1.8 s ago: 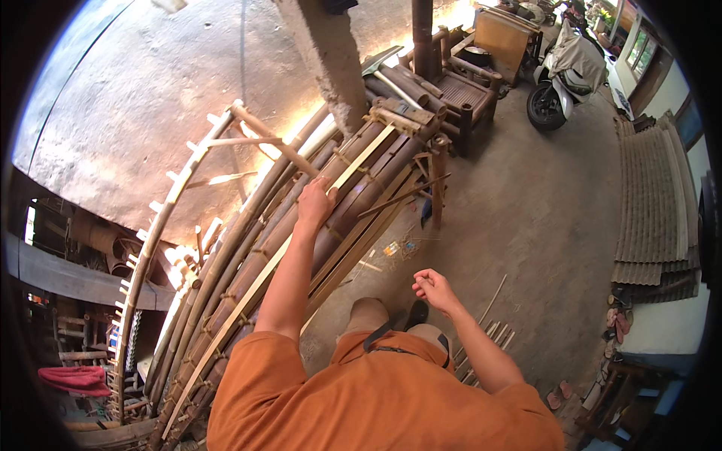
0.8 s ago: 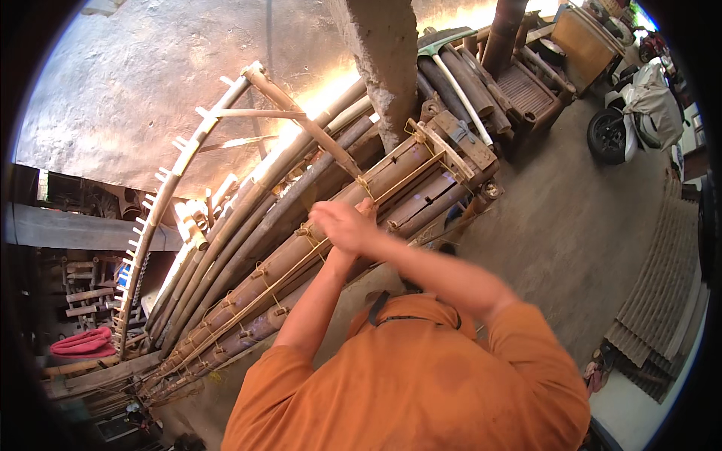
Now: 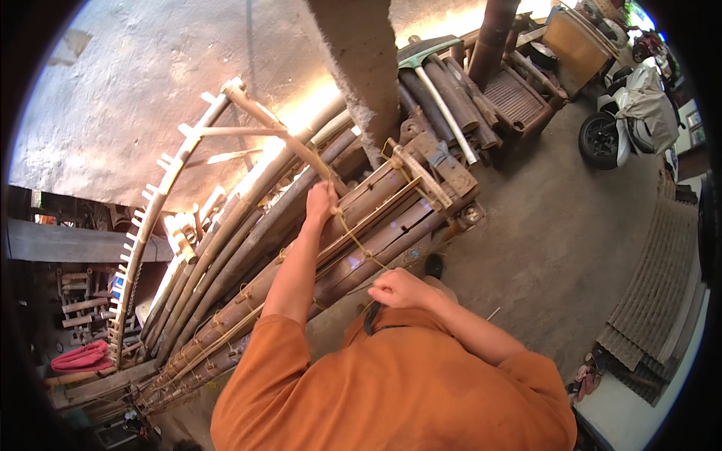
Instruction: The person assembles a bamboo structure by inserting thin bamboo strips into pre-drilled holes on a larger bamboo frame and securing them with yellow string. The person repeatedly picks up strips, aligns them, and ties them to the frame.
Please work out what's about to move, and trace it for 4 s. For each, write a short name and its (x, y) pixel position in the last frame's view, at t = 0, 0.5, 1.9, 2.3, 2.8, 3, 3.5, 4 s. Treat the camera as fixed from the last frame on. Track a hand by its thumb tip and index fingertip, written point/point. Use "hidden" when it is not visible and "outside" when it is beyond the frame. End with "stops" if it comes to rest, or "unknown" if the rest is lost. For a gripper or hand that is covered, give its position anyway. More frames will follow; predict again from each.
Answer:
yellow string: (404, 171) (404, 176) (388, 195) (388, 195) (388, 195) hidden hidden hidden
yellow string: hidden hidden (293, 268) (277, 281) (301, 277) stops
yellow string: hidden hidden (247, 324) (247, 324) (247, 324) (247, 324) (207, 322) (253, 321)
left hand: (332, 177)/(333, 182) (415, 196)/(407, 193) (309, 277)/(301, 269) (298, 267)/(302, 266) (281, 217)/(284, 214) (262, 229)/(265, 226) (261, 299)/(260, 292) (246, 285)/(253, 284)
right hand: (381, 287)/(387, 290) (374, 191)/(374, 203) (293, 289)/(289, 294) (261, 274)/(274, 280) (306, 328)/(321, 329) (303, 332)/(307, 326) (210, 302)/(220, 299) (268, 348)/(281, 351)

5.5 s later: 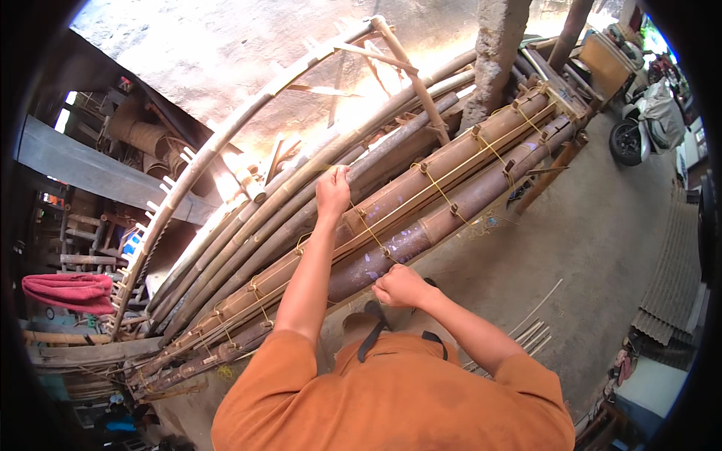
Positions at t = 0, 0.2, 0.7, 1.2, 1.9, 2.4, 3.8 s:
yellow string: hidden hidden (261, 282) (310, 285) (361, 239) (361, 239) hidden
yellow string: hidden hidden (261, 303) (261, 303) (268, 314) (229, 286) (257, 311)
yellow string: hidden hidden hidden hidden (227, 327) (227, 327) (211, 307)
left hand: (344, 172)/(349, 175) (340, 185)/(336, 182) (316, 262)/(313, 254) (303, 250)/(310, 251) (268, 300)/(264, 293) (263, 297)/(269, 295) (233, 318)/(238, 314)
right hand: (373, 290)/(385, 293) (355, 317)/(352, 308) (258, 262)/(273, 265) (312, 322)/(327, 325) (291, 319)/(285, 321) (228, 302)/(244, 306) (198, 312)/(212, 315)

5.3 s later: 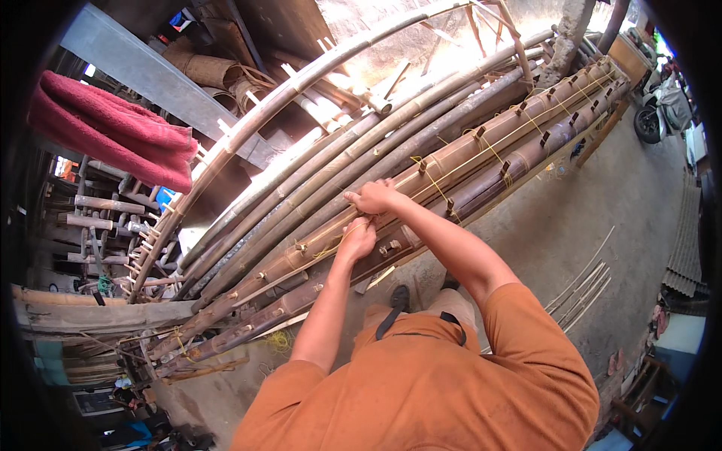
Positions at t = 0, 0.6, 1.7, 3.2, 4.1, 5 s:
thin bamboo strip: (440, 180) (440, 180) (424, 201) (465, 165) (429, 204) (416, 202)
yellow string: (359, 216) (374, 220) hidden (365, 204) stops
left hand: (375, 220)/(376, 220) (351, 167)/(355, 171) (255, 276)/(250, 267) (252, 268)/(250, 262) (289, 309)/(285, 313) (190, 226)/(190, 228)
right hand: (341, 191)/(358, 199) (385, 285)/(398, 289) (372, 241)/(374, 240) (358, 246)/(359, 244) (364, 241)/(368, 240) (358, 240)/(353, 230)

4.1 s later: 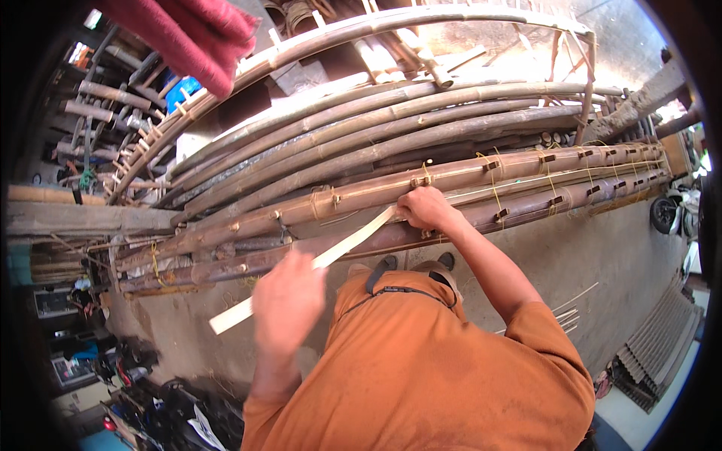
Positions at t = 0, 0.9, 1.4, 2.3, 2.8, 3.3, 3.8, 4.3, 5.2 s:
thin bamboo strip: (465, 194) (467, 192) (492, 182) hidden hidden hidden hidden hidden hidden
thin dark-backed bamboo strip: (575, 330) (575, 330) (575, 330) (575, 330) (499, 324) (556, 336) (612, 345) (591, 312) (640, 293)
left hand: (321, 271)/(312, 274) (215, 132)/(213, 134) (399, 141)/(397, 128) (505, 324)/(504, 312) (507, 312)/(512, 300) (498, 312)/(497, 302) (554, 314)/(541, 306) (408, 296)/(417, 290) (658, 223)/(659, 205)
right hand: (402, 210)/(405, 210) (404, 210)/(401, 197) (497, 314)/(492, 312) (499, 356)/(498, 356) (482, 330)/(483, 333) (539, 345)/(531, 347) (625, 356)/(624, 347) (620, 318)/(618, 313) (660, 254)/(653, 257)

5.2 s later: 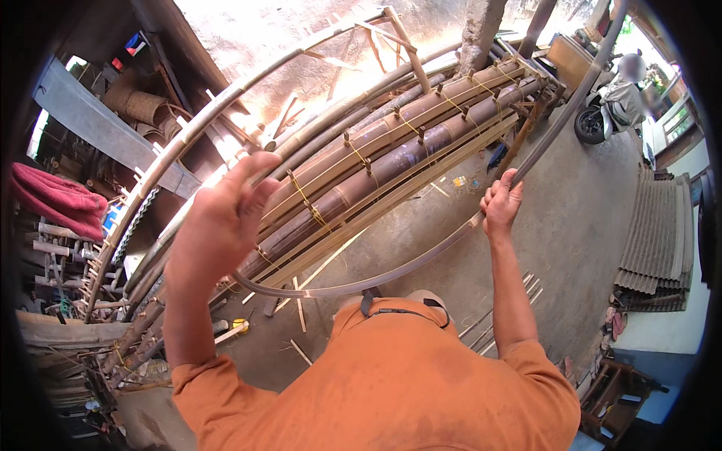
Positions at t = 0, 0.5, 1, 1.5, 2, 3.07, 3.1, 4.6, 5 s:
thin dark-backed bamboo strip: (434, 254) (507, 223) (568, 231) (380, 133) (405, 109) (522, 64) (522, 64) (514, 49) (538, 43)
yellow string: hidden hidden hidden hidden hidden (518, 70) (518, 70) (493, 61) (510, 76)
left hand: (250, 183)/(252, 160) (61, 298)/(63, 285) (63, 309)/(65, 297) (163, 277)/(170, 276) (380, 127)/(374, 122) (464, 97)/(456, 102) (470, 93)/(461, 97) (497, 80)/(493, 84) (483, 56)/(483, 61)
right hand: (516, 174)/(508, 184) (586, 197)/(570, 181) (576, 80)/(574, 84) (476, 88)/(468, 92) (440, 96)/(436, 98) (512, 67)/(513, 72) (513, 70)/(513, 77) (495, 50)/(498, 62) (518, 101)/(522, 111)

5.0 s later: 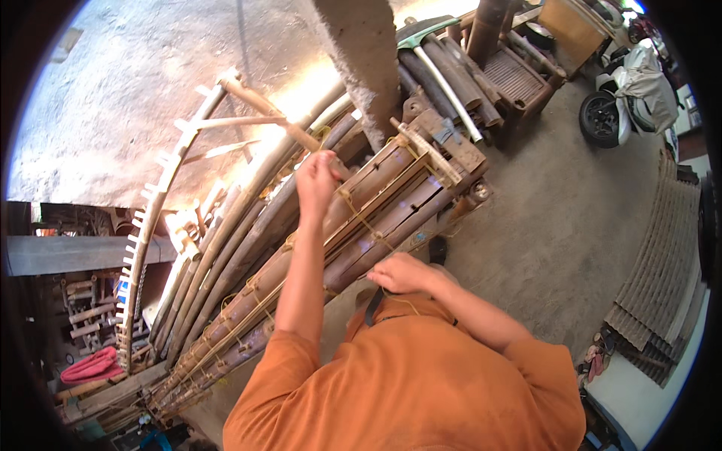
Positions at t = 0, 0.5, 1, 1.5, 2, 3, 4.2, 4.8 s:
yellow string: (413, 152) (449, 188) (385, 172) (409, 169) (405, 145) (405, 145) hidden hidden
yellow string: hidden hidden hidden hidden (261, 304) hidden (273, 316) (268, 304)
left hand: (329, 162)/(337, 165) (409, 174)/(399, 172) (407, 166)/(405, 166) (365, 120)/(357, 121) (305, 271)/(300, 264) (268, 209)/(273, 206) (254, 294)/(261, 292) (233, 316)/(232, 310)
right hand: (370, 278)/(386, 281) (467, 186)/(461, 185) (386, 160)/(396, 170) (429, 226)/(442, 230) (338, 284)/(331, 293) (320, 318)/(332, 317) (281, 353)/(295, 353) (258, 345)/(255, 346)

